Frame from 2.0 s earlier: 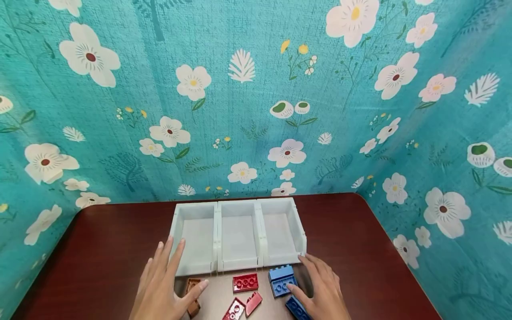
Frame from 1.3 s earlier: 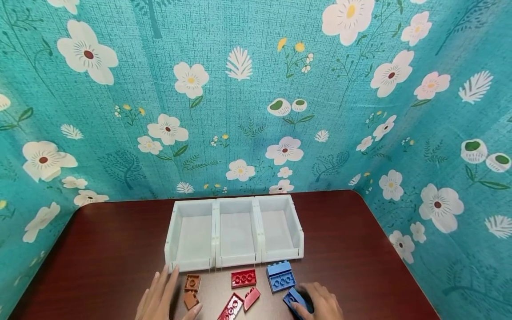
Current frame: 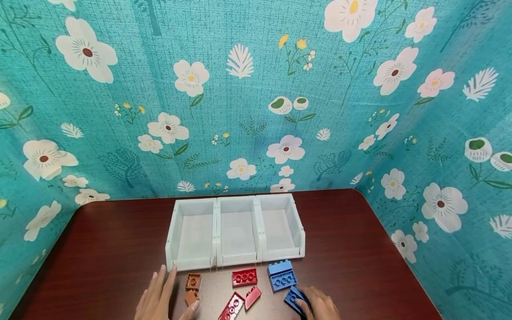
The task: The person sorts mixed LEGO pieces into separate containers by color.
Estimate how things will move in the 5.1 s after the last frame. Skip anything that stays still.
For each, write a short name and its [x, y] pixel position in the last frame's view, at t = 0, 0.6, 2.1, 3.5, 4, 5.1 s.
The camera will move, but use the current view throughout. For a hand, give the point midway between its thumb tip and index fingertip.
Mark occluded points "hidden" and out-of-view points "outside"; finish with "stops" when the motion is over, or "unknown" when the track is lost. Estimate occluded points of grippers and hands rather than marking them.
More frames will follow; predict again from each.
blue 2x4 LEGO brick: [280, 267] [280, 267] [280, 267] [280, 267] [280, 267] [281, 280]
blue 2x4 LEGO brick: [283, 280] [283, 280] [283, 280] [282, 283] [281, 291] [276, 297]
blue 2x4 LEGO brick: [297, 301] [295, 302] [292, 306] [288, 303] [286, 309] [291, 315]
right hand: [296, 297] [295, 298] [294, 298] [279, 299] [280, 305] [279, 274]

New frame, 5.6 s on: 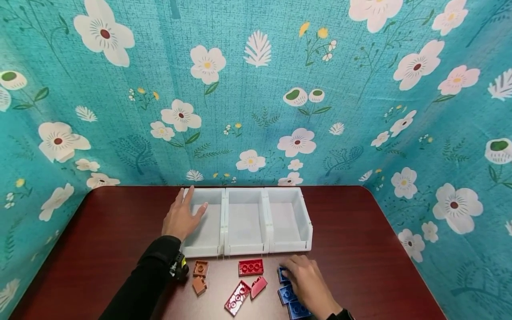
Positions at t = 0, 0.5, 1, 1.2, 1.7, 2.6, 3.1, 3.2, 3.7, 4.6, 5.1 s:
blue 2x4 LEGO brick: hidden hidden hidden hidden hidden outside outside outside outside outside [241, 316]
red 2x3 LEGO brick: [258, 287] [255, 289] [255, 290] [255, 288] [256, 289] [259, 292] [260, 294] [259, 297] [263, 300] [266, 298] [266, 298]
right hand: [280, 272] [250, 289] [248, 289] [250, 289] [240, 286] [253, 289] [261, 293] stops

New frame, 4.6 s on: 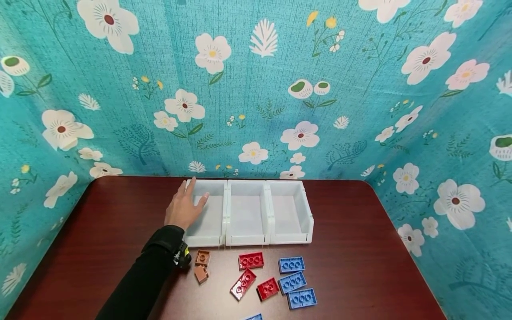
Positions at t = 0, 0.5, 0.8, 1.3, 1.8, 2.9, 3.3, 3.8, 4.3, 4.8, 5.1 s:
blue 2x4 LEGO brick: [254, 317] [242, 306] [240, 305] [242, 297] stops

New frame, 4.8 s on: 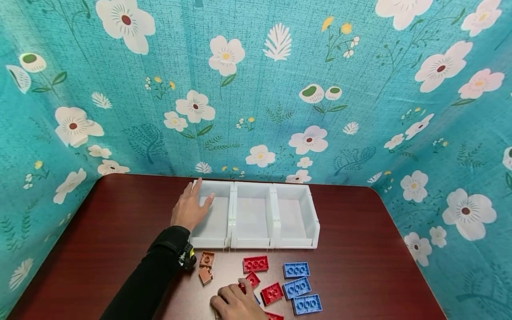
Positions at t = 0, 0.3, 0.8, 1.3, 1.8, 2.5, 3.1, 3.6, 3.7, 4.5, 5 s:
brown 2x2 LEGO brick: [206, 276] [206, 276] [206, 276] [206, 276] [206, 276] [206, 276] [206, 276] [209, 276] [210, 276] [216, 276] [218, 278]
brown 2x2 LEGO brick: [217, 314] [216, 315] [212, 313] [208, 310] [207, 306] hidden hidden hidden hidden [213, 308] [213, 308]
right hand: [208, 318] [206, 319] outside [204, 312] [206, 314] [203, 303] [196, 294] [199, 291] [200, 292] [208, 290] [202, 281]

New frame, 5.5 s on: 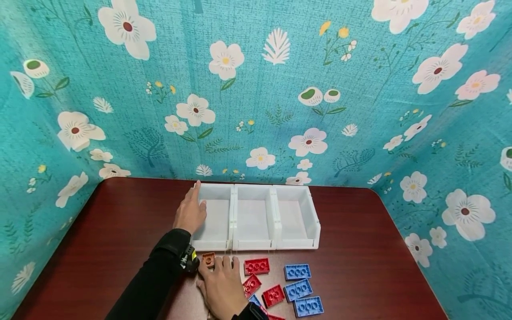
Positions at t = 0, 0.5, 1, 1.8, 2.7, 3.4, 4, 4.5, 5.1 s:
blue 2x4 LEGO brick: [298, 290] [298, 290] [298, 290] [298, 290] hidden [299, 286] [301, 276] stops
brown 2x2 LEGO brick: [208, 260] [219, 260] stops
right hand: [197, 275] [216, 269] [248, 272] [268, 279] [290, 274] [290, 303] [290, 290] [291, 289] [300, 314]

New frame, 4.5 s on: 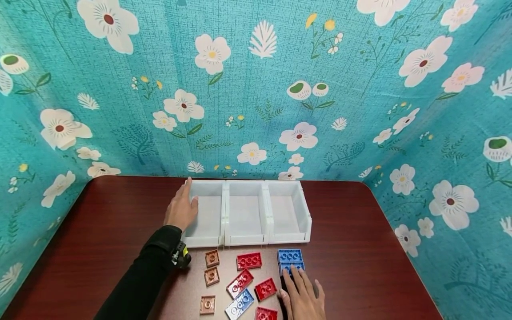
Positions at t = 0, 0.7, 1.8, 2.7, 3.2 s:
blue 2x4 LEGO brick: hidden [298, 298] [294, 286] stops
right hand: [282, 283] [292, 307] [284, 298] stops

